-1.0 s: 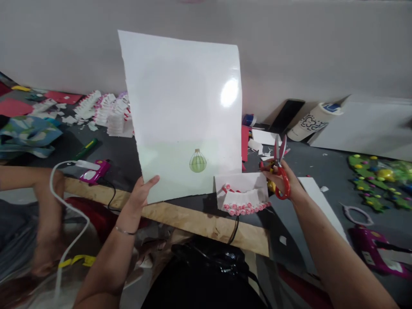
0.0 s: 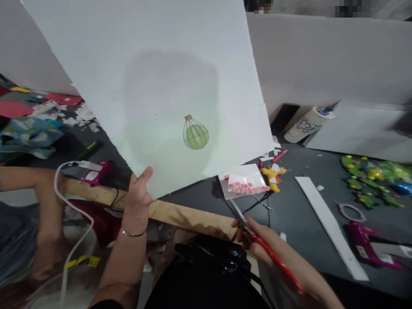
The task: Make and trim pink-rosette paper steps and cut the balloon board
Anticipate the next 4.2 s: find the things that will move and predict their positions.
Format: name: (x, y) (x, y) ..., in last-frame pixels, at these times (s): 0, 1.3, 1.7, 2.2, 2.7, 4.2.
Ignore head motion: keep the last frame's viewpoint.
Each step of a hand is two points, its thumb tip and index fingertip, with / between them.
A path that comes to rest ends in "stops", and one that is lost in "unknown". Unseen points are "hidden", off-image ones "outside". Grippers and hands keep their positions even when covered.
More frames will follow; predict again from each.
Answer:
large white board with green balloon print: (161, 82) (190, 107) (191, 105) (193, 104) (197, 106) (206, 101)
scissors with red and yellow handles: (250, 233) (226, 219) (226, 218) (227, 220) (227, 220) (231, 215)
left hand: (153, 165)/(147, 158) (169, 178)/(163, 171) (171, 178)/(164, 172) (171, 179)/(164, 169) (171, 179)/(165, 170) (180, 182)/(173, 171)
right hand: (253, 243)/(239, 226) (220, 223)/(215, 218) (219, 223)/(216, 218) (220, 223)/(217, 221) (219, 224)/(218, 221) (223, 220)/(222, 221)

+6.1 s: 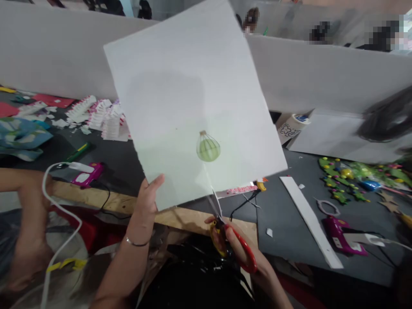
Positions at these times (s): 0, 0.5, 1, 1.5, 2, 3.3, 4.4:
large white board with green balloon print: (194, 107) (193, 101) (200, 123) (204, 119) (207, 120) (204, 121) (208, 131)
scissors with red and yellow handles: (222, 227) (225, 222) (228, 215) (220, 210) (220, 211) (218, 206) (222, 211)
left hand: (165, 176)/(160, 170) (163, 177)/(157, 171) (171, 184)/(167, 181) (172, 186)/(169, 181) (174, 183)/(171, 179) (172, 183)/(169, 176) (174, 189)/(173, 184)

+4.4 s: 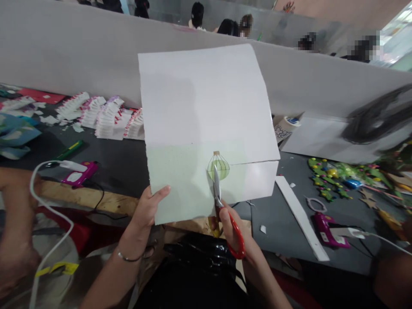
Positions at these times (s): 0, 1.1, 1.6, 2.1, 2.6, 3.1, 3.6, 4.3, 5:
large white board with green balloon print: (206, 130) (204, 131) (195, 135) (180, 130) (188, 117) (172, 120) (136, 124) (146, 120) (155, 80)
scissors with red and yellow handles: (221, 206) (217, 204) (210, 205) (274, 219) (297, 228) stops
small board piece with partial balloon print: hidden hidden hidden hidden (226, 187) (226, 191) (226, 205) (253, 206) (257, 207)
left hand: (172, 187)/(170, 182) (170, 188)/(168, 185) (163, 188)/(161, 183) (151, 184)/(149, 180) (148, 189)/(148, 182) (149, 185)/(147, 182) (138, 177)/(135, 175) (135, 174)/(131, 174) (183, 153)/(178, 146)
right hand: (219, 208)/(211, 217) (210, 207)/(211, 218) (205, 208)/(205, 219) (270, 224)/(275, 216) (250, 186)/(246, 177) (236, 198)/(240, 194) (238, 223)/(235, 219) (275, 210)/(273, 209) (281, 212)/(275, 211)

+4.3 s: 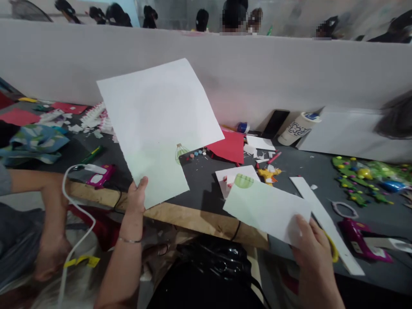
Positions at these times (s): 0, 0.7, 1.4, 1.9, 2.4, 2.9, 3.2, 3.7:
large white board with green balloon print: (158, 124) (164, 86) (207, 78) (206, 83) (208, 90) stops
white paper steps with pink rosettes: (230, 181) (230, 181) (230, 181) (230, 181) (230, 181) (236, 179) (239, 179) (212, 183)
small board piece with partial balloon print: (268, 209) (272, 209) (285, 211) (293, 212) (300, 201) (295, 197) (304, 195) (277, 191)
left hand: (149, 175)/(145, 175) (193, 155)/(187, 147) (233, 132)/(236, 131) (230, 137)/(234, 143) (222, 148)/(220, 152) (219, 174)/(221, 172) (222, 170)/(220, 169) (205, 158)/(201, 161)

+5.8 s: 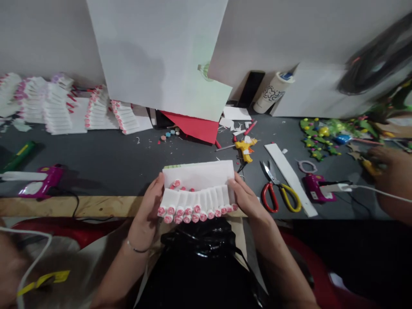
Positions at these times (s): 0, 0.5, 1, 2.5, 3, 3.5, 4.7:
white paper steps with pink rosettes: (198, 194) (209, 184) (210, 186) (195, 197) (209, 184) (211, 187) (196, 205)
small board piece with partial balloon print: (195, 165) (202, 160) (201, 163) (196, 169) (210, 161) (207, 161) (195, 174)
left hand: (167, 173)/(178, 176) (174, 173)/(183, 170) (169, 179)/(177, 172) (167, 184)/(165, 193) (165, 183)/(173, 173) (169, 202)/(171, 184) (174, 185)/(178, 187)
right hand: (228, 180)/(220, 171) (231, 169)/(228, 169) (229, 172)/(226, 179) (225, 186)/(217, 191) (233, 183)/(229, 186) (231, 187)/(230, 189) (224, 191)/(217, 191)

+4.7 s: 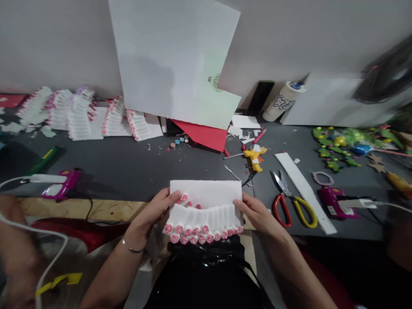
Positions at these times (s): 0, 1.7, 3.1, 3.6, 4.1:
white paper steps with pink rosettes: (205, 213) (212, 191) (212, 200) (206, 208) (205, 202)
small board piece with partial balloon print: (205, 182) (213, 214) (196, 183) (189, 198) (184, 195)
left hand: (184, 192)/(187, 194) (189, 188)/(192, 178) (192, 210)/(195, 194) (183, 199)/(200, 192) (182, 195)/(195, 192)
right hand: (234, 200)/(226, 200) (250, 199)/(246, 186) unknown

